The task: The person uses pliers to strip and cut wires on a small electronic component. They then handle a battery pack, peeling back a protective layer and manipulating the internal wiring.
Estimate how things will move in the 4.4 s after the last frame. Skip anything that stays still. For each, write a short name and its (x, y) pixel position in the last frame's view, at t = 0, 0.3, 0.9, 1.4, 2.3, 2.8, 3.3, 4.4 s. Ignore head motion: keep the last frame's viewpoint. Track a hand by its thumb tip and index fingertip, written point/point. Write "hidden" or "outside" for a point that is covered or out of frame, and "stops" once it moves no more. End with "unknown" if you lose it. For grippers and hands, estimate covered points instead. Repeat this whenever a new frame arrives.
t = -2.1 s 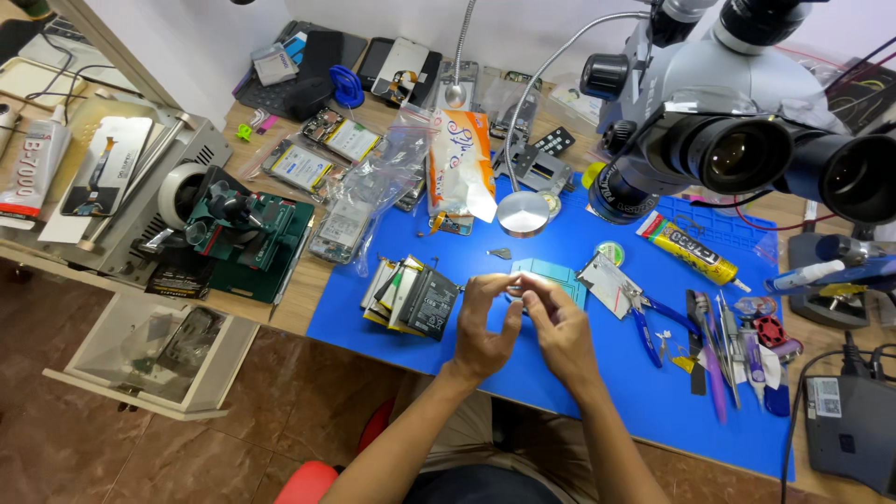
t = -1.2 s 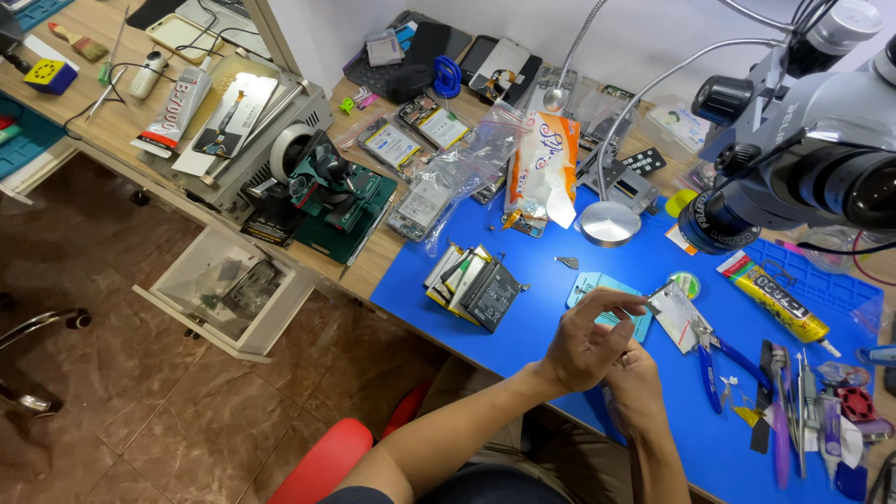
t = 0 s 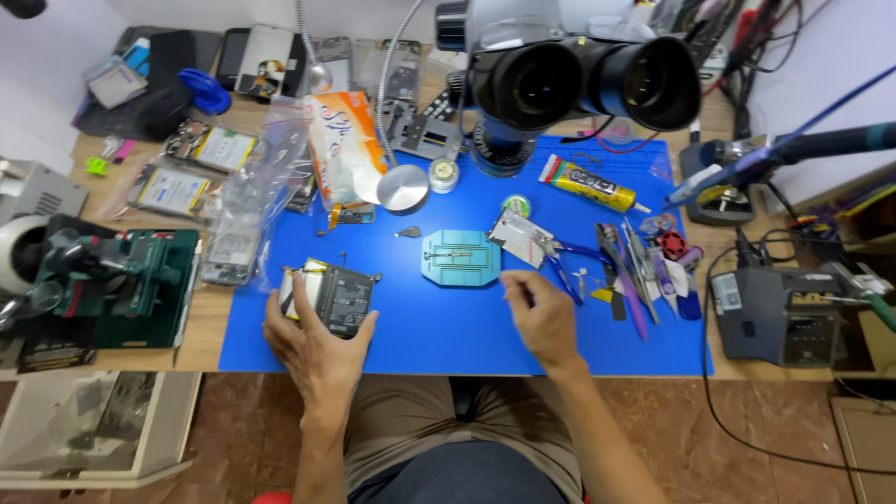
stack of phone batteries: (329, 298) (327, 296) (317, 293) (317, 295) (307, 300) stops
orange and white tissue pack: (344, 148) (344, 148) (344, 148) (344, 148) (344, 148) (336, 124) stops
left hand: (374, 317)/(298, 276) (361, 306)/(302, 278) (311, 311)/(277, 277) (299, 346)/(299, 286) (399, 278)/(401, 256) (322, 163)/(333, 157) (341, 213)/(344, 198) (364, 299)/(390, 282)
right hand: (506, 282)/(501, 277) (489, 297)/(484, 289) (493, 301)/(488, 290) (492, 302)/(485, 293) (480, 304)/(483, 308) (478, 302)/(479, 304) (480, 301)/(479, 303) (468, 299)/(467, 298)

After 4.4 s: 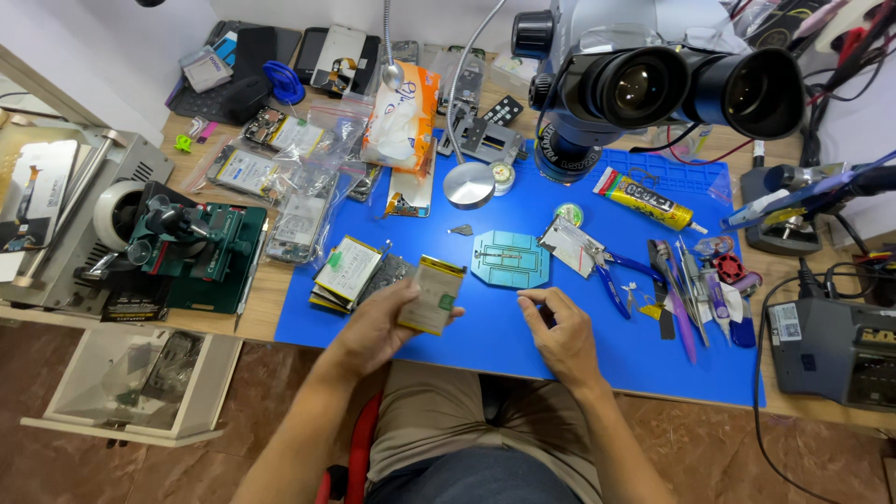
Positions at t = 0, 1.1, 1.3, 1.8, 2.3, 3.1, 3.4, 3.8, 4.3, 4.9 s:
silver phone battery with yellow edges: (431, 295) (533, 288) (529, 282) (524, 283) (528, 290) (547, 300) (550, 299) (556, 302) (550, 300) (503, 311)
left hand: (422, 286)/(445, 274) (503, 274)/(503, 278) (501, 264)/(499, 267) (496, 265)/(494, 268) (524, 295)/(527, 297) (548, 292)/(541, 275) (554, 290)/(545, 275) (553, 292)/(544, 274) (546, 292)/(537, 284) (511, 286)/(512, 285)
right hand: (519, 298)/(517, 298) (565, 274)/(545, 274) (556, 273)/(544, 271) (549, 280)/(540, 276) (532, 284)/(532, 282) (552, 279)/(547, 285) (560, 279)/(553, 291) (548, 282)/(550, 298) (554, 277)/(545, 289) (584, 260)/(578, 269)

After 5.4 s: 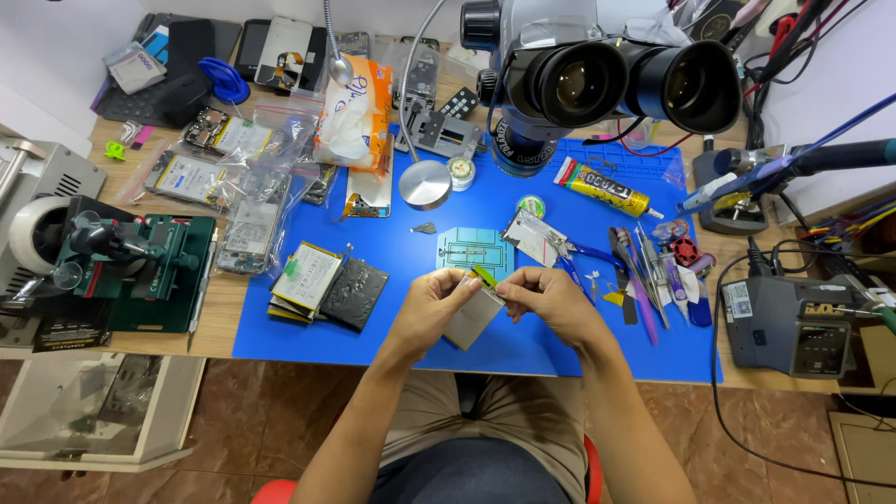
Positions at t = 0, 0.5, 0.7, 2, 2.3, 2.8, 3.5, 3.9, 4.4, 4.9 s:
left hand: (483, 282)/(484, 285) (491, 297)/(489, 293) (490, 296)/(487, 292) (474, 281)/(487, 280) (485, 278)/(488, 279) (479, 275)/(479, 274) (481, 275)/(482, 273) (476, 284)/(477, 284) (467, 274)/(475, 280) (476, 277)/(476, 265)
right hand: (498, 286)/(498, 294) (500, 283)/(500, 297) (497, 286)/(492, 298) (496, 277)/(494, 291) (495, 275)/(490, 291) (493, 273)/(492, 277) (490, 279)/(493, 281) (486, 282)/(488, 283) (498, 268)/(497, 269) (490, 263)/(482, 264)

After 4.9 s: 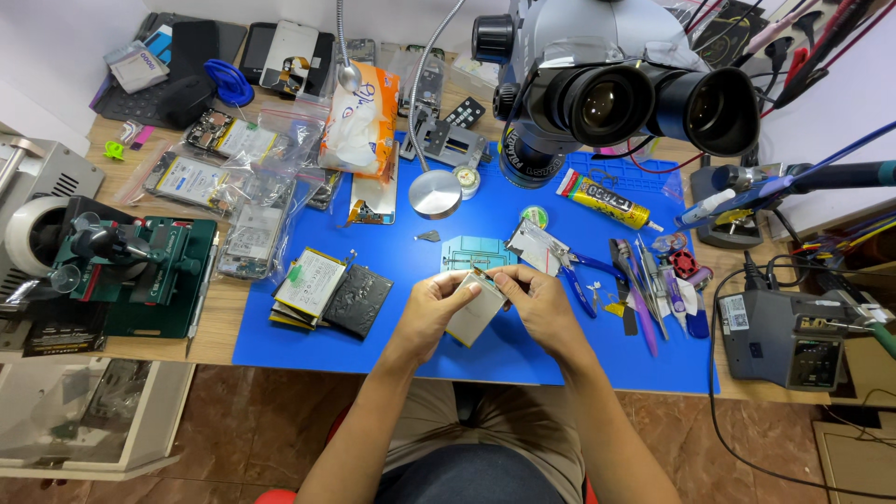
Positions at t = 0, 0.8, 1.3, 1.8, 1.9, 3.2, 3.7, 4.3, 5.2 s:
silver phone battery with yellow edges: (475, 308) (474, 309) (478, 316) (475, 315) (475, 315) (478, 309) (481, 306) (484, 266) (491, 260)
left hand: (481, 286)/(481, 274) (483, 294)/(484, 283) (484, 292)/(482, 287) (482, 291)/(480, 290) (483, 291)/(480, 290) (491, 292)/(487, 280) (490, 287)/(487, 270) (466, 230)/(464, 217) (457, 230)/(460, 221)
right hand: (496, 273)/(487, 274) (496, 280)/(490, 286) (512, 270)/(506, 275) (502, 289)/(503, 298) (503, 290)/(504, 299) (494, 277)/(495, 281) (502, 271)/(497, 271) (494, 247)/(489, 236) (502, 240)/(501, 227)

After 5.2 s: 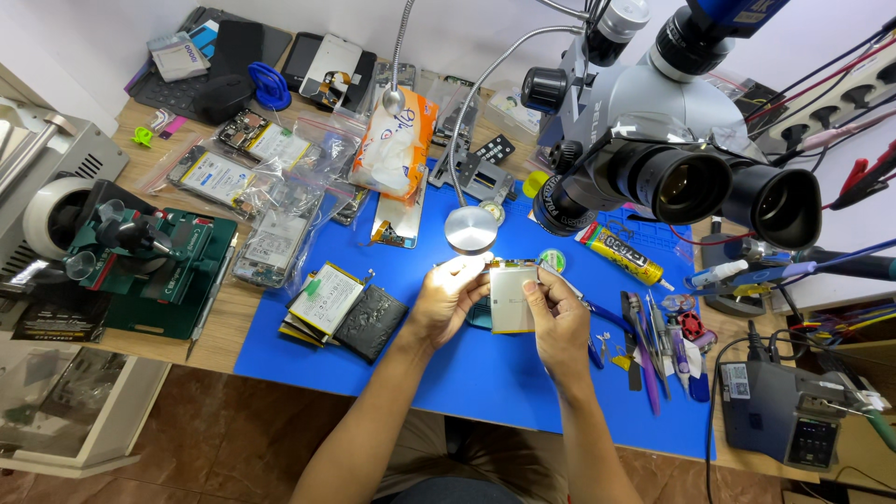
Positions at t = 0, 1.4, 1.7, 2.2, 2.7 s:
left hand: (481, 263)/(485, 254) (493, 265)/(491, 255) (492, 266)/(489, 256) (491, 267)/(488, 256) (499, 279)/(498, 275)

